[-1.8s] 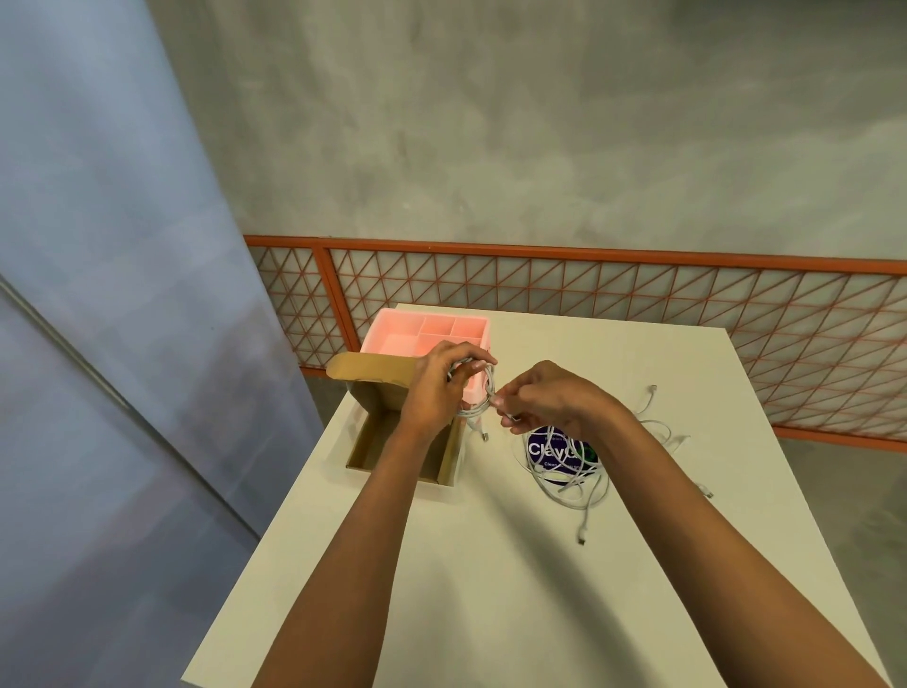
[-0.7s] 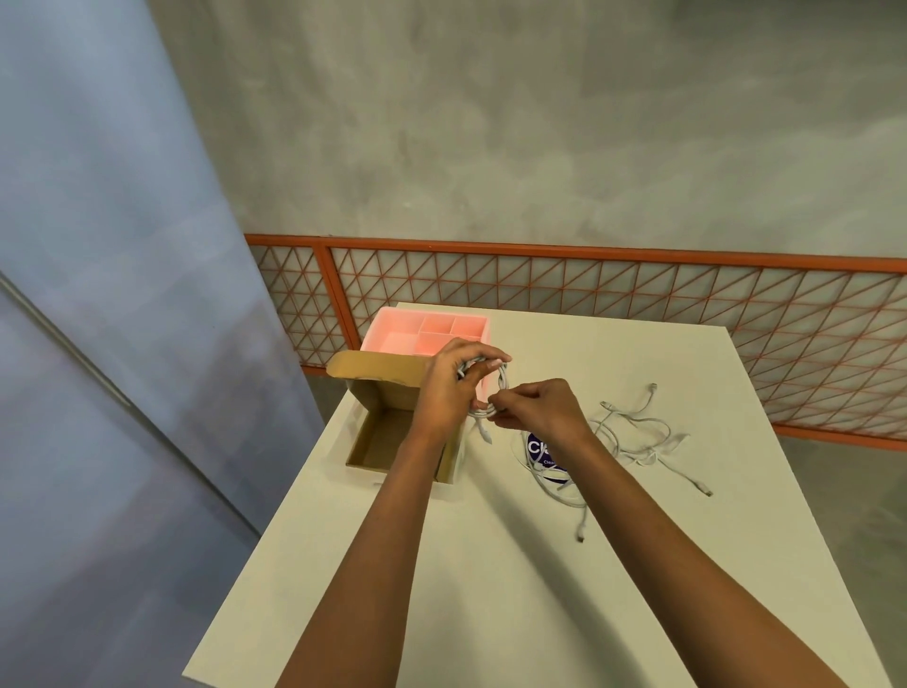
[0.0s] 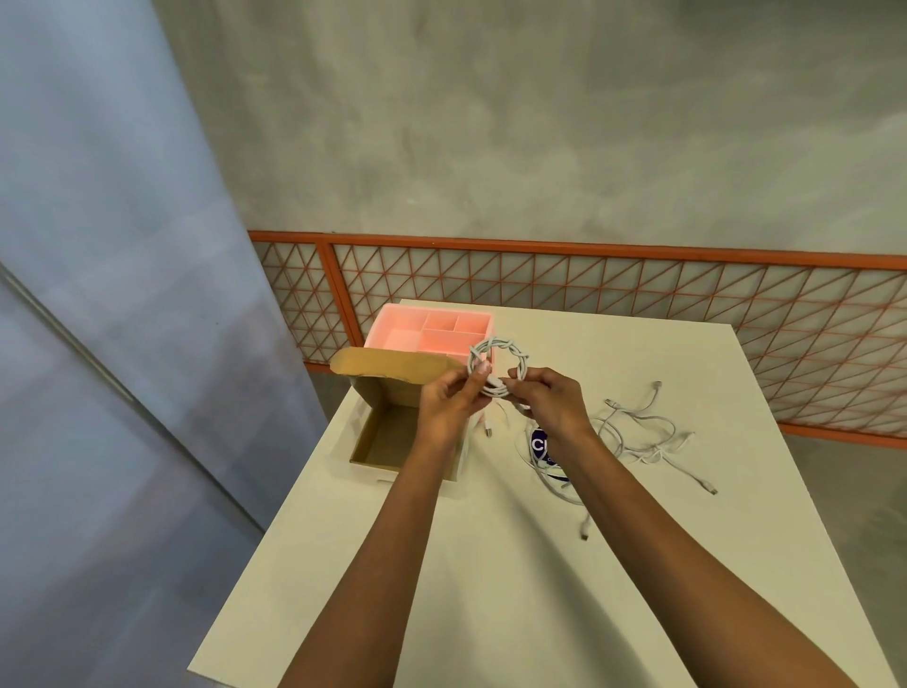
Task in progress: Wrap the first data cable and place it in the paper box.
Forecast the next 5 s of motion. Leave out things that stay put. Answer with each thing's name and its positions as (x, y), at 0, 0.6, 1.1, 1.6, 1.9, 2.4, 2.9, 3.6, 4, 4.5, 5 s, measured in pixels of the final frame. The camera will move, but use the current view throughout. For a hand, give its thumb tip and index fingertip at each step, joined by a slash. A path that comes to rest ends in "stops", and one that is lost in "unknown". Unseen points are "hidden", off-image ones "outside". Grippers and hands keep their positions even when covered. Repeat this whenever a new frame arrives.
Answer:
white data cable: (497, 367) (501, 369) (502, 373) (498, 373) (490, 370) (489, 366) (486, 358) (489, 379) (478, 398) (442, 445) (396, 437)
left hand: (487, 368)/(490, 366) (489, 367)/(490, 362) (490, 374)/(495, 376) (488, 372)/(493, 371) (478, 369)/(485, 369) (477, 369)/(487, 364) (469, 361)/(482, 351) (469, 372)/(481, 369) (462, 392)/(470, 389) (396, 444)/(399, 435) (360, 458)/(328, 440)
right hand: (508, 383)/(508, 376) (505, 384)/(514, 389) (512, 390)/(527, 367) (506, 377)/(527, 349) (505, 388)/(501, 374) (507, 384)/(518, 357) (505, 371)/(496, 356) (520, 360)/(504, 370) (500, 389)/(495, 388) (461, 449)/(462, 448) (408, 435)/(410, 438)

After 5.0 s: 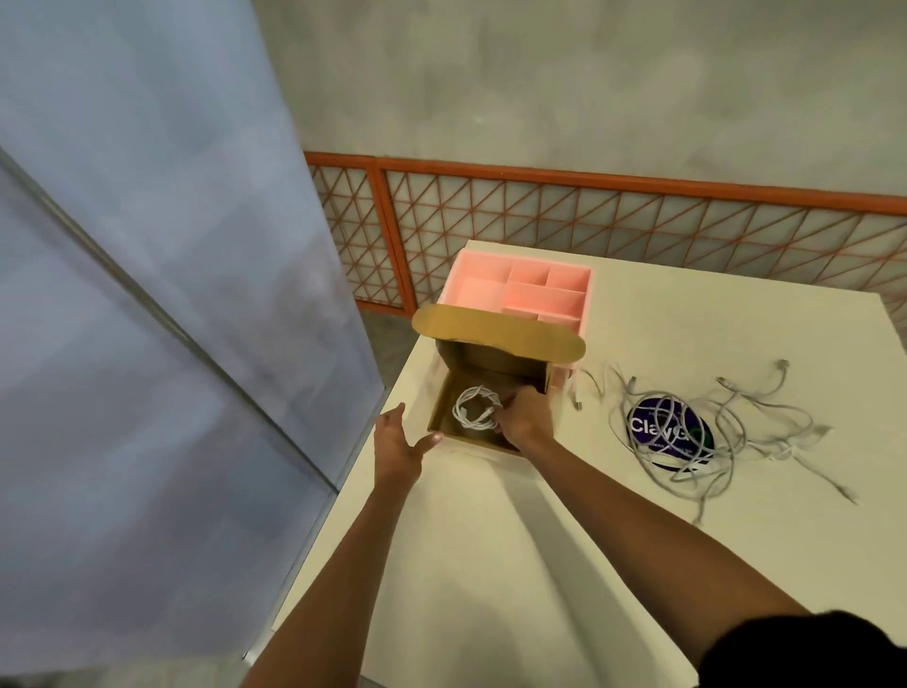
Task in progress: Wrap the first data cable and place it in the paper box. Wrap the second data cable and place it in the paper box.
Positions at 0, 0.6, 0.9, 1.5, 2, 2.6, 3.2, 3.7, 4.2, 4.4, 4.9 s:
white data cable: (478, 407) (461, 421) stops
white data cable: (679, 441) (679, 441) (679, 441) (679, 441) (684, 443) (707, 434) (711, 408) (743, 348) (734, 378) (710, 366) (716, 355)
left hand: (441, 430)/(403, 405) (434, 429)/(412, 409) (435, 424)/(413, 400) (619, 426)/(615, 428) (666, 439)/(657, 440) (659, 406)/(662, 416) (684, 270)/(713, 283) (644, 343)/(657, 350) (740, 349)/(728, 350) (706, 333)/(694, 343) (666, 295)/(669, 307)
right hand: (493, 408)/(494, 410) (482, 417)/(485, 410) (495, 416)/(488, 420) (686, 394)/(677, 397) (685, 402)/(683, 390) (761, 358)/(738, 360) (693, 435)/(702, 455) (790, 278)/(761, 286) (779, 259)/(762, 275) (706, 375)/(716, 341) (780, 357)/(800, 338)

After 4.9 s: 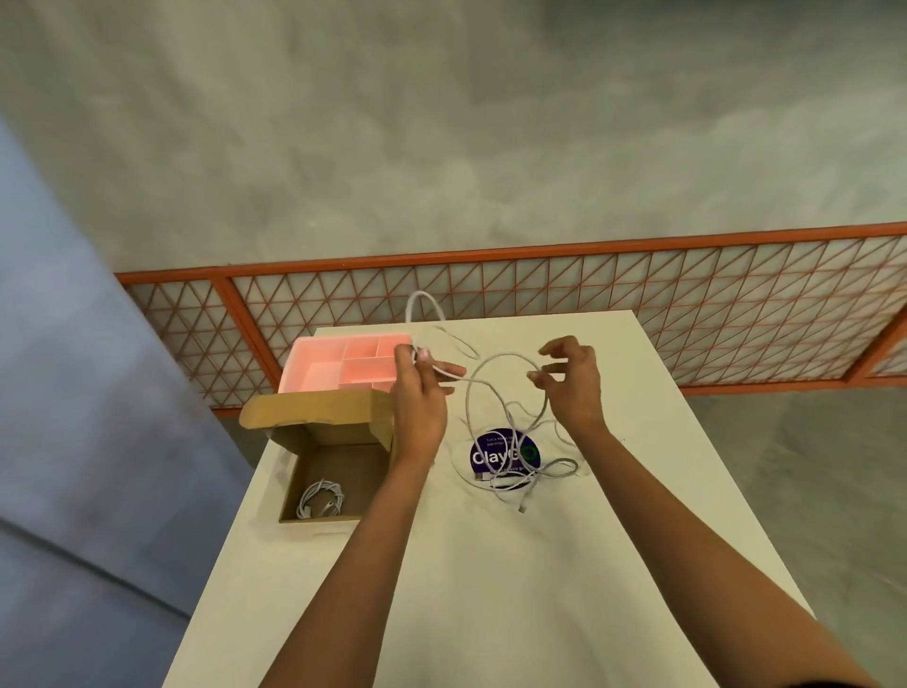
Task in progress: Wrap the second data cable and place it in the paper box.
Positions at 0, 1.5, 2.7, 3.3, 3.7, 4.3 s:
white data cable: (490, 383) (476, 412) (487, 441) (509, 437) (520, 450) (532, 480)
left hand: (423, 347)/(433, 355) (454, 373)/(429, 383) (418, 375)/(425, 391) (490, 417)/(497, 434) (505, 446)/(510, 442) (477, 405)/(503, 418)
right hand: (536, 373)/(542, 356) (487, 396)/(483, 400) (530, 342)/(533, 358) (545, 365)/(540, 399) (527, 458)/(509, 430) (502, 398)/(493, 385)

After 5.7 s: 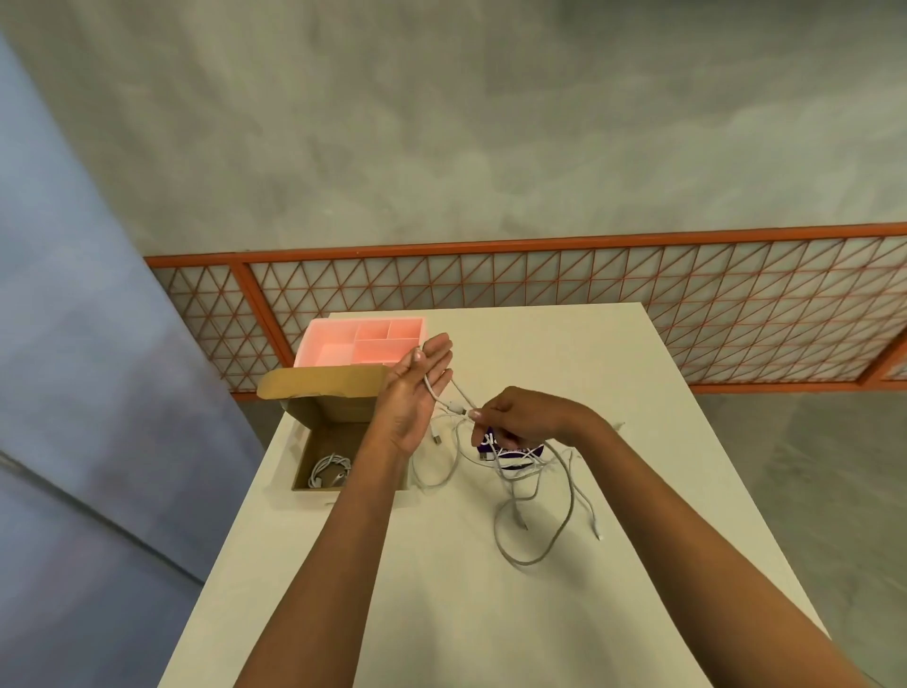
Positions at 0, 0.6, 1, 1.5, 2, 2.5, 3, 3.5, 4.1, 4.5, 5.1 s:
white data cable: (513, 451) (534, 415) (529, 413) (496, 415) (496, 407) (496, 400) (481, 397) (471, 411) (486, 408) (483, 396) (480, 389)
left hand: (428, 351)/(448, 339) (467, 381)/(503, 386) (459, 370)/(491, 381) (453, 371)/(458, 390) (447, 366)/(466, 374) (461, 373)/(484, 380) (449, 345)/(468, 332) (432, 347)/(445, 330) (470, 381)/(493, 378) (467, 379)/(481, 392) (470, 365)/(475, 374)
right hand: (470, 410)/(475, 444) (489, 363)/(495, 376) (488, 339)/(496, 360) (484, 344)/(491, 374) (477, 344)/(489, 372) (480, 327)/(497, 337) (492, 380)/(481, 401) (471, 434)/(472, 450) (478, 372)/(496, 381) (507, 352)/(506, 359) (484, 368)/(485, 391)

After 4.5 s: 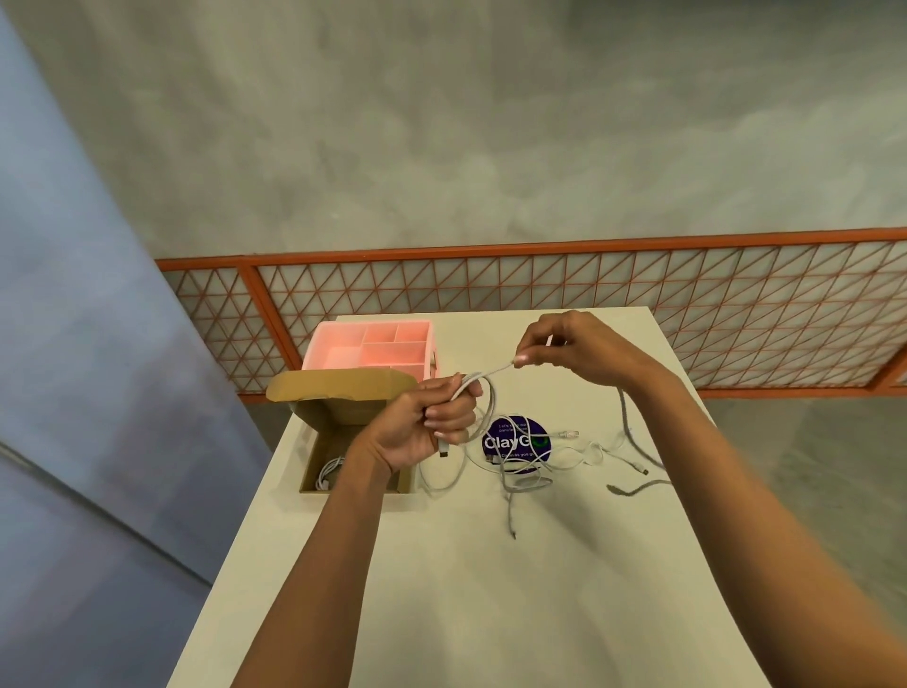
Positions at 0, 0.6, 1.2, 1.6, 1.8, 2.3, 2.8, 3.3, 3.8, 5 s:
white data cable: (492, 400) (489, 393) (486, 390) (467, 366) (463, 368) (457, 373) (472, 383) (489, 401) (492, 411) (485, 396)
left hand: (475, 383)/(490, 396) (479, 369)/(484, 378) (472, 363)/(474, 381) (446, 334)/(473, 325) (452, 336)/(460, 316) (450, 334)/(460, 315) (479, 360)/(496, 353) (476, 371)/(501, 394) (484, 378)/(478, 406) (471, 357)/(468, 388)
right hand: (515, 356)/(515, 363) (493, 372)/(494, 395) (490, 335)/(517, 374) (511, 369)/(495, 387) (506, 378)/(493, 403) (470, 400)/(472, 427) (477, 361)/(505, 392) (485, 339)/(490, 342) (485, 344)/(487, 360) (495, 379)/(502, 395)

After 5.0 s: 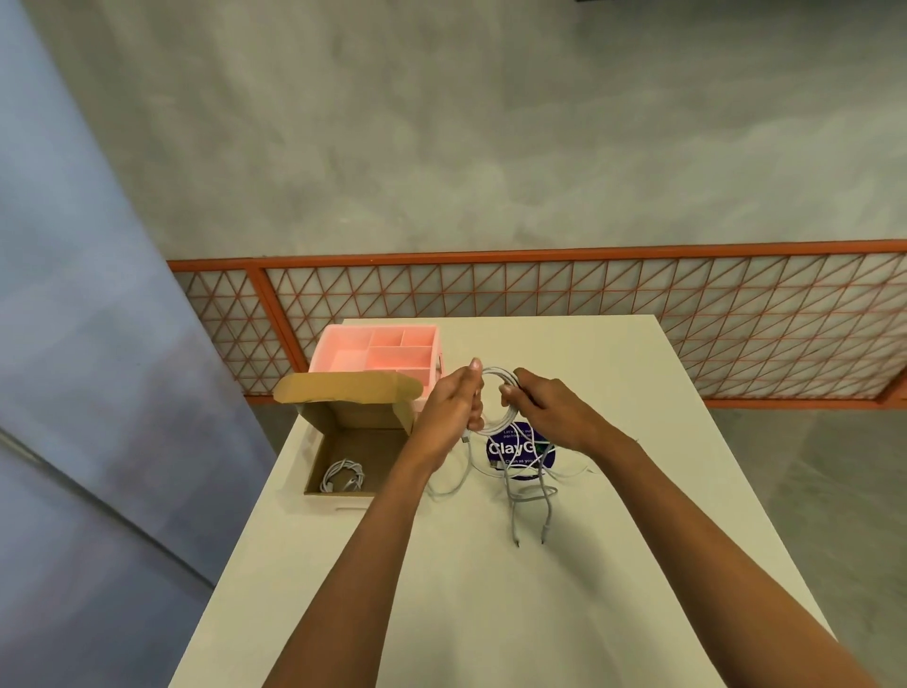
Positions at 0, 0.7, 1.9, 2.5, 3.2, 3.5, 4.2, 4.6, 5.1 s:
white data cable: (492, 401) (488, 403) (484, 397) (474, 392) (471, 399) (467, 397) (467, 402) (471, 403) (477, 407)
left hand: (478, 363)/(475, 393) (474, 367)/(461, 396) (461, 363)/(471, 389) (452, 353)/(460, 377) (446, 363)/(462, 385) (444, 364)/(457, 387) (453, 359)/(468, 385) (448, 372)/(457, 396) (466, 373)/(471, 397)
right hand: (501, 384)/(508, 401) (555, 355)/(540, 357) (486, 398)/(526, 373) (503, 411)/(487, 406) (483, 402)/(475, 421) (493, 388)/(480, 410) (490, 391)/(464, 398) (498, 346)/(479, 365) (504, 333)/(488, 352)

